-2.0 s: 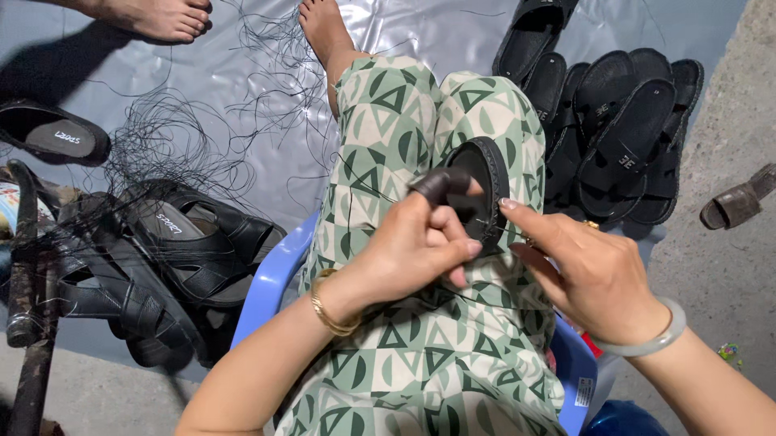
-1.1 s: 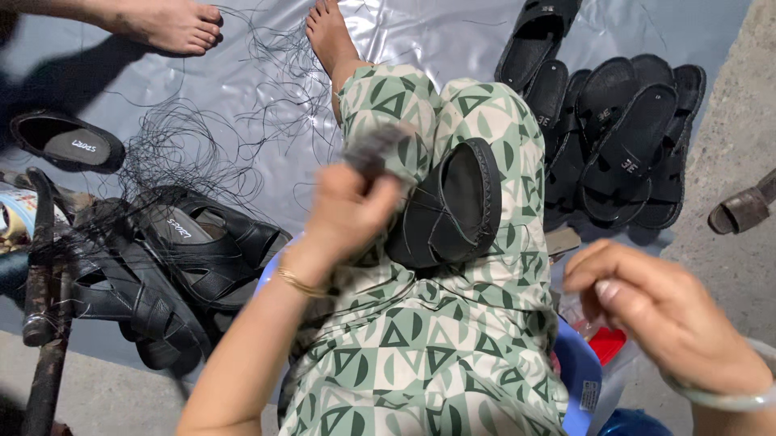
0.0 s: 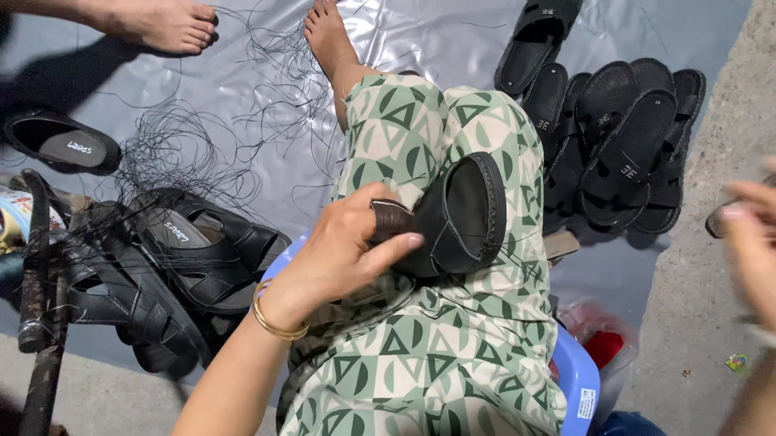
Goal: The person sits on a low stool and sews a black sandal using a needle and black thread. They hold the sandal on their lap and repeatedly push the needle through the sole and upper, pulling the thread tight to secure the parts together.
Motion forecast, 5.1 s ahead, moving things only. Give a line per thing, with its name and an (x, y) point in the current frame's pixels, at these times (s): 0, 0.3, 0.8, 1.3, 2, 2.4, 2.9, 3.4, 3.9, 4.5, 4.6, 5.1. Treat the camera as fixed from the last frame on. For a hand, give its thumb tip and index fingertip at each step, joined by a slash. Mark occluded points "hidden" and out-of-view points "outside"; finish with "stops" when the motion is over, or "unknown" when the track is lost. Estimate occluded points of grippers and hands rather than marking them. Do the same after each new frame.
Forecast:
black cross-strap sandal: (453, 218) (450, 215) (450, 215) (450, 215) (450, 215) (462, 206) (467, 202) (471, 208) (456, 202) (469, 206) (465, 206) (451, 218)
wooden-handled stitching awl needle: hidden (589, 259) (559, 280) (546, 271) (541, 251) (545, 244) (553, 243) (522, 238) (522, 241) (578, 248) (634, 263) (601, 270)
black sewing thread: (570, 237) (526, 244) (508, 252) (497, 255) (347, 200) (336, 202) (336, 202) (336, 202) (436, 274) (523, 233) (533, 239) (531, 269)
left hand: (417, 236)/(403, 236) (369, 98)/(381, 127) (364, 76)/(384, 91) (377, 39)/(381, 68) (260, 163)/(255, 148) (487, 261)/(460, 144) (492, 255)/(468, 147) (495, 259)/(475, 156) (441, 256)/(456, 247) (481, 240)/(506, 195) (483, 233)/(506, 196) (397, 167)/(389, 125)

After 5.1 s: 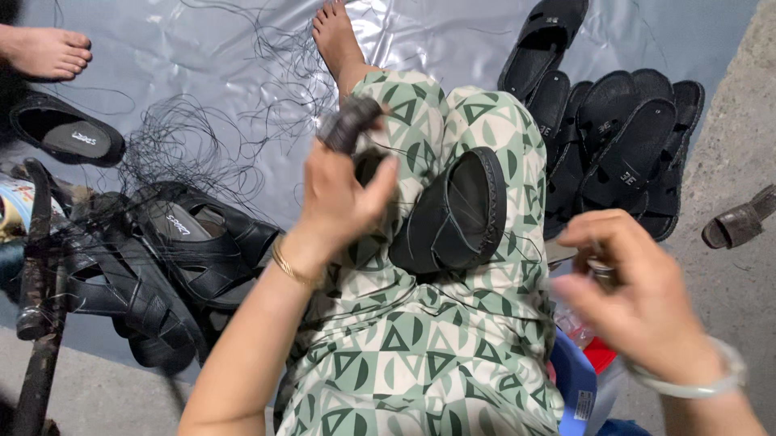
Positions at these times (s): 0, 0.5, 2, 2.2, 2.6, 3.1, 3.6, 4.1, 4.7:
black cross-strap sandal: (453, 214) (453, 214) (468, 200) (459, 201) (459, 201) (470, 201) (459, 234) (463, 238) (455, 222)
wooden-handled stitching awl needle: (599, 266) hidden (580, 258) (582, 241) (556, 254) (667, 188) (534, 213) (547, 226) (558, 265)
black sewing thread: (531, 264) (487, 310) (517, 236) (517, 229) (504, 237) hidden hidden hidden (380, 219)
left hand: (404, 161)/(398, 119) (514, 304)/(535, 262) (469, 198)/(456, 188) (430, 131)/(423, 127) (388, 74)/(387, 102) (463, 231)/(454, 219) (417, 244)/(403, 197) (408, 269)/(390, 237) (371, 235)/(360, 180)
right hand: (562, 273)/(565, 244) (540, 287)/(494, 249) (531, 257)/(536, 261) (534, 236)/(540, 242) (579, 208)/(568, 239) (628, 152)/(601, 171) (505, 195)/(500, 165) (513, 213)/(510, 186) (570, 269)/(531, 228)

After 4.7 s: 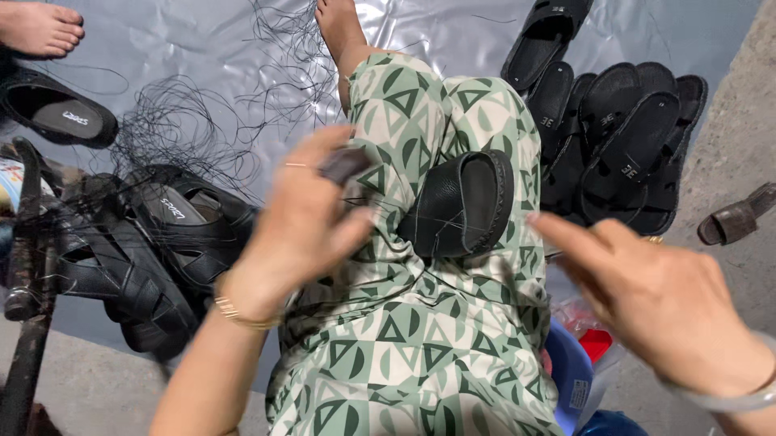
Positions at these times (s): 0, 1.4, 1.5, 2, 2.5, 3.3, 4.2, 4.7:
black cross-strap sandal: (461, 206) (492, 196) (492, 194) (492, 196) (483, 197) (485, 195) (482, 201) (477, 202)
wooden-handled stitching awl needle: (565, 252) (537, 235) (540, 235) (531, 231) (536, 238) (586, 254) (583, 260) (594, 256)
black sewing thread: (382, 203) (354, 199) (354, 199) (354, 199) (356, 198) (533, 236) (522, 243) (588, 221)
left hand: (373, 218)/(364, 160) (504, 251)/(502, 146) (504, 249)/(500, 144) (504, 244)/(500, 141) (466, 233)/(453, 232) (491, 230)/(519, 190) (476, 239)/(448, 241) (459, 223)/(439, 205)
right hand: (577, 257)/(538, 214) (560, 254)/(519, 209) (561, 252)/(519, 208) (542, 239)/(516, 199) (534, 248)/(527, 201) (604, 282)/(567, 206) (547, 256)/(529, 254) unknown

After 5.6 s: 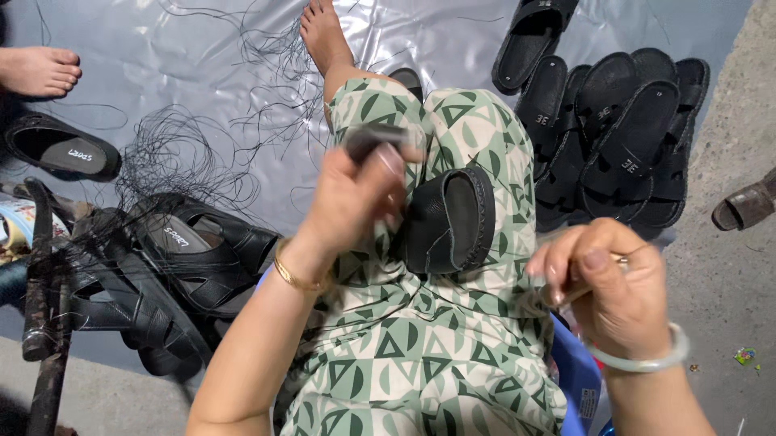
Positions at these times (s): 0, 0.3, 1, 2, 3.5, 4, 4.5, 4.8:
wooden-handled stitching awl needle: (584, 285) (575, 241) (556, 260) (512, 256) (604, 286) (527, 288) (661, 240) (551, 236)
black sewing thread: (509, 257) (521, 242) (342, 205) (342, 205) (527, 276) (497, 304) (525, 250) (499, 229)
left hand: (416, 175)/(418, 171) (400, 230)/(403, 204) (484, 268)/(469, 167) (475, 266)/(458, 183) (387, 183)/(370, 172) (505, 344)/(505, 316) (452, 237)/(424, 221) (422, 204)/(432, 193)
right hand: (585, 251)/(583, 277) (564, 257)/(560, 217) (554, 286)/(507, 237) (506, 261)/(489, 220) (566, 305)/(569, 288) (511, 296)/(485, 265) (619, 226)/(613, 205) (516, 228)/(518, 232)

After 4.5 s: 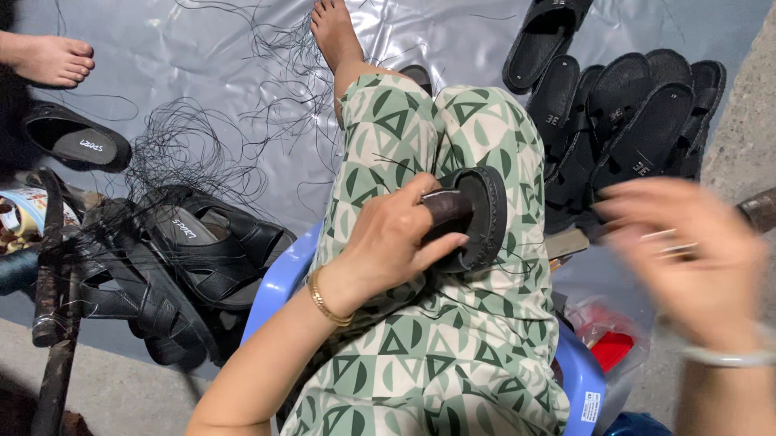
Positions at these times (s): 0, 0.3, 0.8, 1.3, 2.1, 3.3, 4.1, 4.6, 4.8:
wooden-handled stitching awl needle: (673, 246) (561, 238) (594, 278) (548, 252) (546, 253) (511, 242) (518, 244) (580, 266) (679, 297)
black sewing thread: (533, 252) (509, 230) (528, 246) (346, 217) (344, 190) (375, 195) (440, 266) (520, 244) (566, 259)
left hand: (460, 236)/(432, 220) (432, 202)/(442, 191) (404, 145)/(398, 149) (267, 144)/(261, 131) (495, 268)/(484, 164) (355, 187)/(330, 163) (454, 230)/(463, 210) (483, 258)/(491, 202) (486, 240)/(502, 208)
right hand: (630, 230)/(625, 209) (526, 229)/(527, 233) (603, 242)/(607, 266) (560, 276)/(521, 222) (562, 264)/(498, 202) (519, 257)/(500, 213) (510, 255)/(499, 211) (605, 285)/(548, 220) (682, 303)/(632, 250)

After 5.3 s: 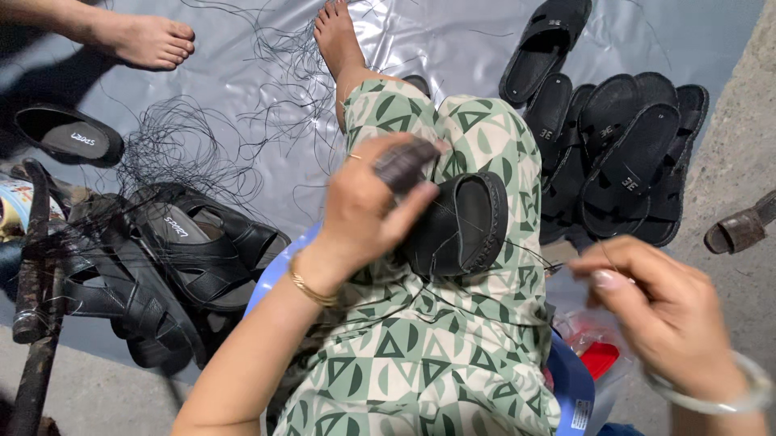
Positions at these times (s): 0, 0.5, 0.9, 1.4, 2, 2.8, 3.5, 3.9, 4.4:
black cross-strap sandal: (458, 225) (458, 225) (462, 220) (455, 204) (477, 233) (456, 226) (471, 220) (473, 219) (479, 218)
wooden-handled stitching awl needle: (616, 281) (531, 284) (549, 275) (573, 263) (548, 277) (536, 328) (552, 266) (557, 266) (528, 259)
black sewing thread: (531, 254) (496, 312) (569, 229) (522, 211) (490, 259) (461, 302) (343, 210) stops
left hand: (432, 188)/(416, 152) (511, 321)/(507, 313) (448, 237)/(435, 237) (375, 82)/(366, 112) (496, 291)/(486, 178) (403, 272)/(416, 268) (484, 265)/(477, 176) (485, 263)/(479, 175) (487, 268)/(462, 209)
right hand: (590, 282)/(571, 268) (521, 294)/(488, 271) (563, 260)/(555, 210) (577, 229)/(592, 251) (518, 283)/(502, 236) (511, 329)/(499, 304) (547, 288)/(512, 246) (550, 285)/(511, 242) (525, 265)/(499, 221)

